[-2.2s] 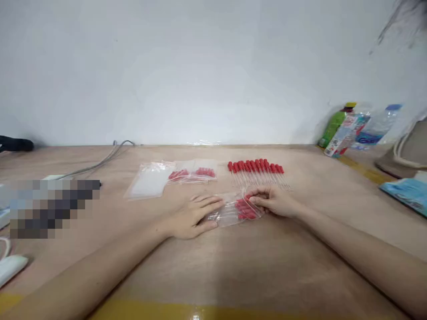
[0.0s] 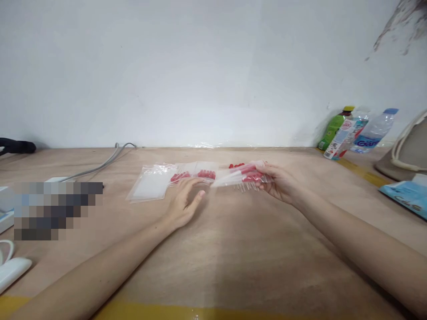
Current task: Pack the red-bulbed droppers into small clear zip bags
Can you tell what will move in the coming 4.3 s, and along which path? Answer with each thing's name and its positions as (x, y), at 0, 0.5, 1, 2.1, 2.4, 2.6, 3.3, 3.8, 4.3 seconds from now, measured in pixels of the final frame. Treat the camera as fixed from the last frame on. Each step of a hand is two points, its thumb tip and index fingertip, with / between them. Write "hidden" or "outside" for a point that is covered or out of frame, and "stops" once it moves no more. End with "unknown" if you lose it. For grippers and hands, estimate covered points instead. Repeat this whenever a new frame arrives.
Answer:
clear zip bag: (239, 176) (201, 173) stops
clear zip bag: (151, 182) (154, 180) (155, 182) (225, 212) (227, 210) stops
red-bulbed dropper: hidden hidden hidden hidden hidden (247, 175) (262, 187) (246, 199) (240, 207)
left hand: (202, 192)/(205, 181) (161, 179)/(150, 176) (159, 182)/(156, 178) (222, 227)/(230, 210) (223, 226)/(230, 208) (219, 217)/(225, 206) (212, 219)/(224, 207) (214, 220)/(225, 203) (215, 220)/(224, 202)
right hand: (254, 167)/(249, 169) (210, 171)/(211, 171) (242, 196)/(242, 199) (254, 178)/(253, 179) (242, 172)/(246, 175) (242, 172)/(245, 172) (256, 183)/(271, 169) (254, 195)/(251, 192) (248, 209)/(244, 206)

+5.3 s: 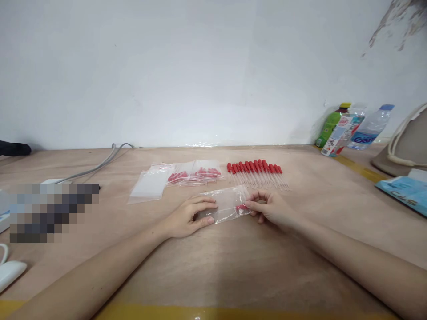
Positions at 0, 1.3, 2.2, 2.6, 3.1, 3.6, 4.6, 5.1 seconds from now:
red-bulbed dropper: hidden (237, 177) (248, 200) (237, 211) (231, 212) stops
red-bulbed dropper: hidden hidden hidden hidden (235, 176) (235, 177) (260, 191) (240, 206)
right hand: (242, 203)/(249, 203) (231, 169)/(234, 173) (256, 202)/(254, 199) (248, 212)/(246, 207) (249, 192)/(249, 193) (229, 175)/(232, 173) (263, 186)/(274, 182) (250, 207)/(253, 204)

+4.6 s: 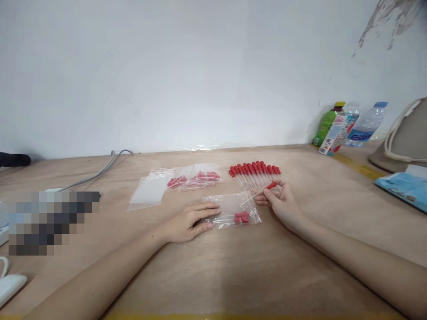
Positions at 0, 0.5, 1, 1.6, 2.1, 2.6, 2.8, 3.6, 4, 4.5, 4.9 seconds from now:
red-bulbed dropper: (259, 193) (240, 209) (229, 211) stops
red-bulbed dropper: hidden hidden (238, 180) (237, 177) (269, 184) (273, 187) (264, 191) (232, 206) (228, 206) stops
red-bulbed dropper: hidden hidden hidden hidden hidden hidden hidden hidden (238, 181) (237, 180) (254, 167)
right hand: (262, 187)/(273, 183) (250, 209)/(254, 206) (251, 192)/(252, 193) (232, 172)/(233, 169) (273, 174)/(278, 174) (280, 178)/(287, 178) (271, 184)/(278, 183) (245, 201)/(245, 206) (249, 194)/(248, 196) (231, 178)/(234, 176) (251, 161)/(254, 159)

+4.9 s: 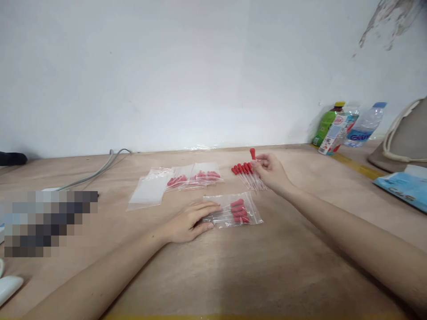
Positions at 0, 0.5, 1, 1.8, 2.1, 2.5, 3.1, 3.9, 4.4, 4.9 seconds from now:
clear zip bag: (232, 210) (232, 210) (232, 209) (233, 210) (233, 209) (232, 209) (232, 208) (242, 194) (197, 170) (197, 175)
red-bulbed dropper: (233, 220) (233, 220) (233, 220) (233, 220) (233, 220) (232, 218) (233, 218) (241, 207) hidden hidden
red-bulbed dropper: (232, 215) (232, 215) (232, 215) (231, 215) (232, 214) (231, 214) (231, 213) (239, 202) hidden hidden
red-bulbed dropper: (230, 211) (230, 211) (230, 211) (231, 211) (230, 211) (229, 210) (229, 210) (237, 196) hidden hidden
red-bulbed dropper: (229, 206) (229, 206) (229, 206) (230, 208) (229, 207) (228, 206) (228, 206) (236, 191) hidden hidden
red-bulbed dropper: (255, 166) (264, 186) (256, 189) (244, 199) (234, 203) (229, 202) (227, 202) (236, 187) hidden hidden
right hand: (251, 160)/(255, 158) (264, 179)/(273, 178) (259, 186)/(263, 187) (247, 201)/(251, 198) (243, 197)/(241, 202) (243, 201)/(242, 201) (244, 195)/(246, 195) (253, 184)/(248, 184) (200, 166)/(203, 165) (218, 190)/(220, 195)

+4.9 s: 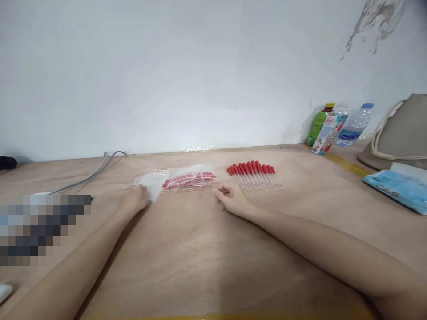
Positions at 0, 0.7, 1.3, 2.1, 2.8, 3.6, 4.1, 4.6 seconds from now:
clear zip bag: (148, 186) (220, 213) (220, 211) (223, 212) (225, 211) (223, 210) (226, 206) (227, 206)
red-bulbed dropper: hidden (243, 175) (244, 170) (244, 196) (239, 204) (228, 213) (234, 209) (234, 209)
left hand: (147, 185)/(148, 190) (214, 229)/(222, 211) (213, 223)/(219, 211) (213, 225)/(220, 205) (210, 223)/(216, 204) (210, 224)/(219, 208) (210, 221)/(217, 209) (210, 221)/(213, 215)
right hand: (213, 191)/(215, 196) (239, 172)/(240, 173) (243, 170)/(245, 174) (250, 188)/(252, 186) (248, 205)/(250, 203) (242, 205)/(241, 207) (242, 204)/(249, 205) (244, 204)/(246, 201)

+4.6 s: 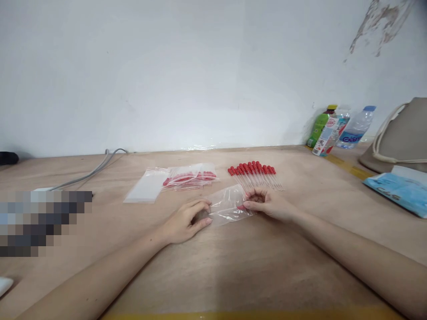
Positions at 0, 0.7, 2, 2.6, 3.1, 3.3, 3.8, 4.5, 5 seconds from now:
red-bulbed dropper: (234, 209) (232, 209) (233, 218) stops
red-bulbed dropper: hidden hidden hidden (237, 178) (263, 187) (256, 195) (243, 206) (231, 214) (232, 214)
left hand: (210, 220)/(212, 214) (210, 222)/(217, 209) (210, 221)/(218, 208) (210, 222)/(218, 208) (210, 222)/(218, 207) (211, 222)/(218, 204) (211, 222)/(219, 204) (211, 222)/(219, 204) (210, 222)/(220, 210)
right hand: (244, 204)/(246, 201) (249, 207)/(244, 206) (248, 180)/(250, 181) (230, 176)/(232, 170) (262, 183)/(268, 174) (262, 186)/(266, 186) (254, 210)/(255, 203) (250, 201)/(248, 208) (248, 192)/(252, 189)

